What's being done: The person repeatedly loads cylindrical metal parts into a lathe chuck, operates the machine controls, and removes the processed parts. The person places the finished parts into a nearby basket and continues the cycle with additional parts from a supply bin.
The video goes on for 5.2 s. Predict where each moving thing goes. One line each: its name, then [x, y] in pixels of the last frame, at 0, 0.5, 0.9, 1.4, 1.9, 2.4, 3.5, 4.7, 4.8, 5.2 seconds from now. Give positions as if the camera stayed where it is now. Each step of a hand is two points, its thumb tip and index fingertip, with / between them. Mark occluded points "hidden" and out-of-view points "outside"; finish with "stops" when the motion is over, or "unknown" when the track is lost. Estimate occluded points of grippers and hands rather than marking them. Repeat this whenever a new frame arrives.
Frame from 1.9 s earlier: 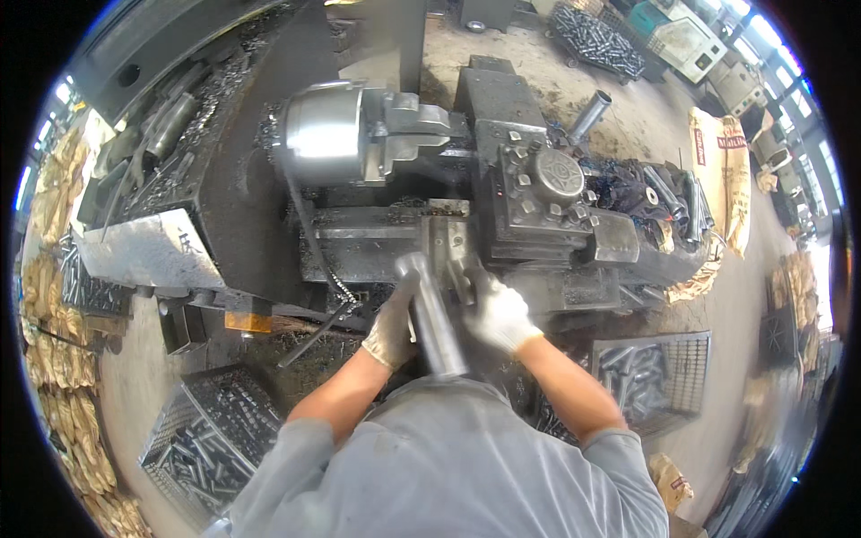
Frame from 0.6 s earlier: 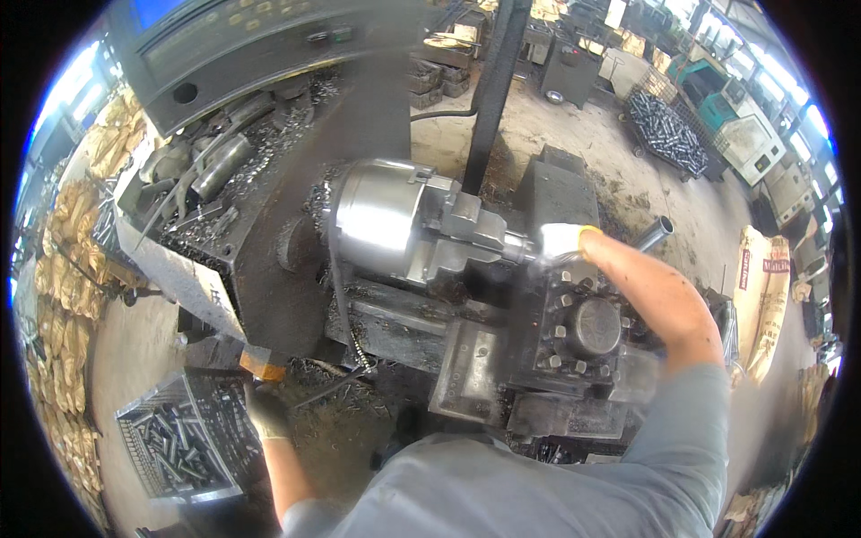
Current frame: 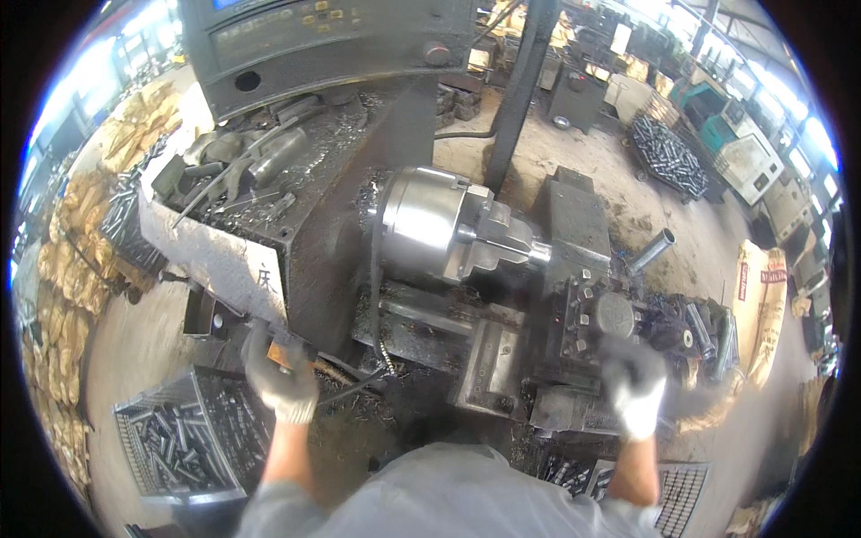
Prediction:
left hand: [291, 339]/[264, 326] [401, 104]/[375, 56] [377, 496]/[367, 490] outside outside outside unknown
right hand: [610, 360]/[604, 342] [525, 425]/[522, 411] [453, 444]/[442, 432] outside outside unknown

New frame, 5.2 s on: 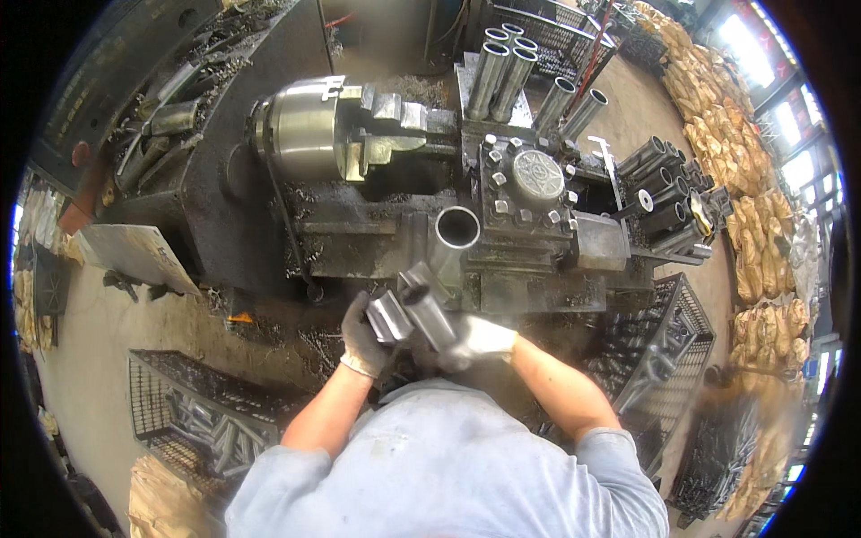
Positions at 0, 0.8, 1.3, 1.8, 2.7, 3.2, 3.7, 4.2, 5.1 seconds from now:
flared steel tube: [430, 313] [532, 280] [532, 280] [532, 280] [532, 280] [532, 280] [532, 280] [527, 287] outside
flared steel tube: [452, 247] [411, 264] [364, 290] [441, 107] [435, 134] [443, 131] [443, 131] [443, 131] hidden
steel half sleeve: [389, 317] [382, 304] [350, 294] [450, 120] hidden hidden hidden hidden hidden
steel half sleeve: hidden hidden [408, 267] [449, 101] hidden hidden hidden hidden hidden
left hand: [363, 291]/[396, 286] [358, 261]/[391, 266] [326, 253]/[368, 252] [431, 203]/[419, 190] [223, 342]/[237, 345] [190, 297]/[168, 300] [152, 118]/[127, 95] [371, 477]/[365, 472] [549, 517]/[547, 504]
right hand: [445, 364]/[435, 337] [424, 313]/[431, 308] [407, 266]/[412, 264] [482, 123]/[469, 81] [446, 156]/[446, 137] [597, 167]/[596, 151] [598, 303]/[599, 284] [520, 292]/[526, 271] unknown

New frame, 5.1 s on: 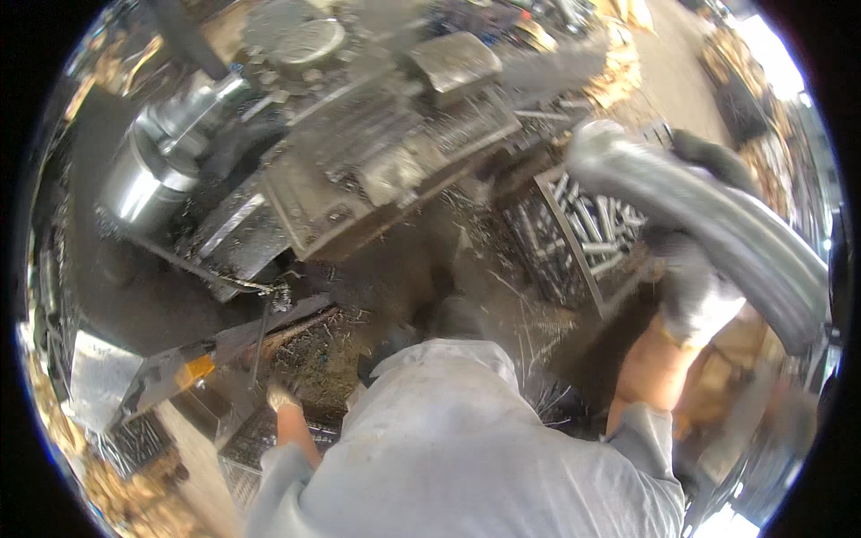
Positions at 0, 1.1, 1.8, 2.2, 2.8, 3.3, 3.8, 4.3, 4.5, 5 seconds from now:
flared steel tube: [229, 89] [229, 89] [233, 94] outside [323, 219] [317, 207] [578, 195] hidden hidden hidden
flared steel tube: [706, 222] [379, 141] [379, 141] [379, 141] [379, 141] [379, 141] [379, 141] [264, 276] [230, 270] [201, 71]
steel half sleeve: hidden hidden hidden outside [314, 222] [303, 215] [298, 262] [270, 284] [241, 279] [219, 72]
steel half sleeve: hidden hidden hidden outside [310, 216] [313, 204] [314, 204] [310, 204] [276, 195] [206, 60]
left hand: [269, 370]/[279, 372] [289, 369]/[289, 372] [174, 238]/[151, 228] [139, 140]/[121, 131] [131, 57]/[151, 56] [306, 199]/[308, 192] [263, 241]/[290, 226] [242, 245]/[272, 236] [203, 249]/[235, 231] [316, 158]/[301, 145]
right hand: [660, 217]/[690, 147] [275, 73]/[275, 70] [261, 102]/[270, 89] outside [312, 266]/[311, 228] [343, 253]/[353, 187] [580, 220]/[589, 190] [337, 217]/[325, 194] [282, 192]/[294, 182] [245, 60]/[226, 33]

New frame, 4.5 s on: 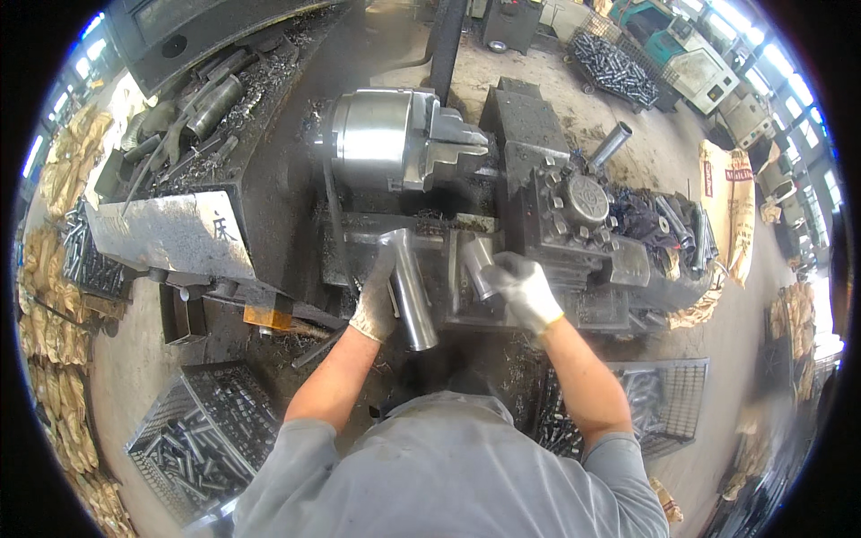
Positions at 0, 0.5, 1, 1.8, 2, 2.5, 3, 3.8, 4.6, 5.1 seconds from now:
flared steel tube: [409, 291] [505, 127] [493, 154] [496, 154] [496, 154] [496, 154] hidden hidden hidden hidden
steel half sleeve: [394, 296] [512, 141] hidden hidden hidden hidden hidden hidden hidden hidden
steel half sleeve: [479, 268] [515, 124] hidden hidden hidden hidden hidden hidden hidden hidden
left hand: [384, 246]/[416, 257] [503, 255]/[494, 233] [266, 356]/[273, 352] [252, 254]/[227, 231] [310, 51]/[297, 5] [394, 312]/[382, 306] outside outside [221, 513]/[212, 505] [210, 507]/[206, 504]
right hand: [485, 270]/[486, 264] [538, 157]/[535, 116] [501, 175]/[499, 160] [623, 249]/[619, 230] [581, 282]/[571, 264] [466, 350]/[452, 340] [364, 489]/[355, 485] [256, 503]/[257, 498] [229, 458]/[224, 452] [212, 472]/[216, 469]

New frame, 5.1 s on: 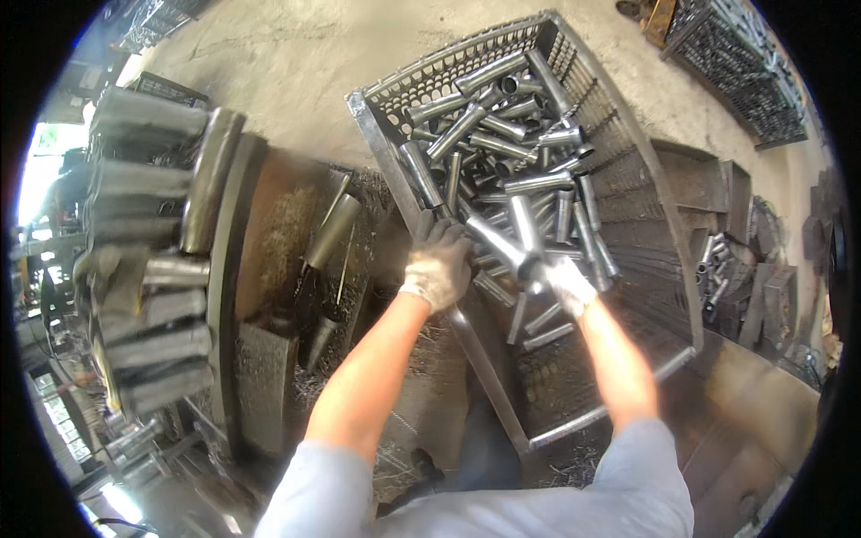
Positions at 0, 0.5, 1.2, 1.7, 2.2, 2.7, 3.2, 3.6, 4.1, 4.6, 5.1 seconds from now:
flared steel tube: [191, 512] [191, 512] [191, 512] [191, 512] [191, 512] [190, 503] [172, 535] outside outside outside outside
flared steel tube: [526, 229] outside outside outside outside outside outside outside outside outside outside
flared steel tube: [492, 239] [317, 537] outside outside outside stops
steel half sleeve: hidden hidden hidden hidden hidden hidden [171, 515] outside outside outside outside
steel half sleeve: hidden hidden hidden hidden hidden hidden [163, 518] outside outside stops
left hand: [468, 263]/[471, 248] [342, 532]/[337, 509] outside [263, 530]/[250, 527] outside outside outside outside outside outside outside
right hand: [532, 274]/[526, 264] outside/[373, 521] outside outside [149, 521]/[140, 514] [199, 494]/[202, 484] [167, 515]/[153, 511] outside outside outside/[265, 536] outside

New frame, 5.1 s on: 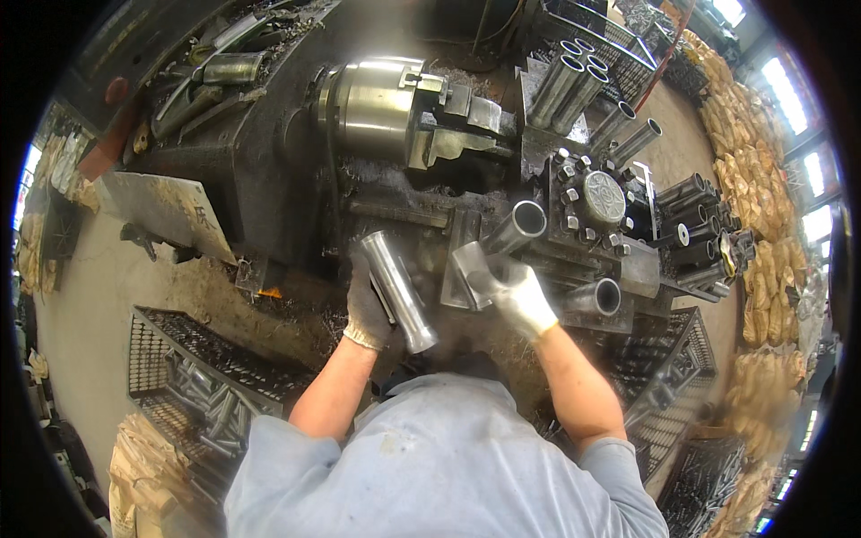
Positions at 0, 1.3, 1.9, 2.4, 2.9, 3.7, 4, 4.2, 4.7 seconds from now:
flared steel tube: [589, 299] [589, 299] [589, 299] [589, 299] [503, 368] outside stops
flared steel tube: [398, 292] [504, 133] [511, 134] [511, 134] hidden hidden hidden hidden hidden
left hand: [351, 252]/[405, 253] [241, 315]/[255, 320] [184, 130]/[153, 105] [344, 282]/[337, 259] [402, 455]/[391, 447] outside outside outside outside
right hand: [471, 280]/[472, 265] [513, 157]/[513, 148] [671, 240]/[673, 228] [609, 325]/[616, 302] [489, 361]/[490, 350] outside outside outside outside

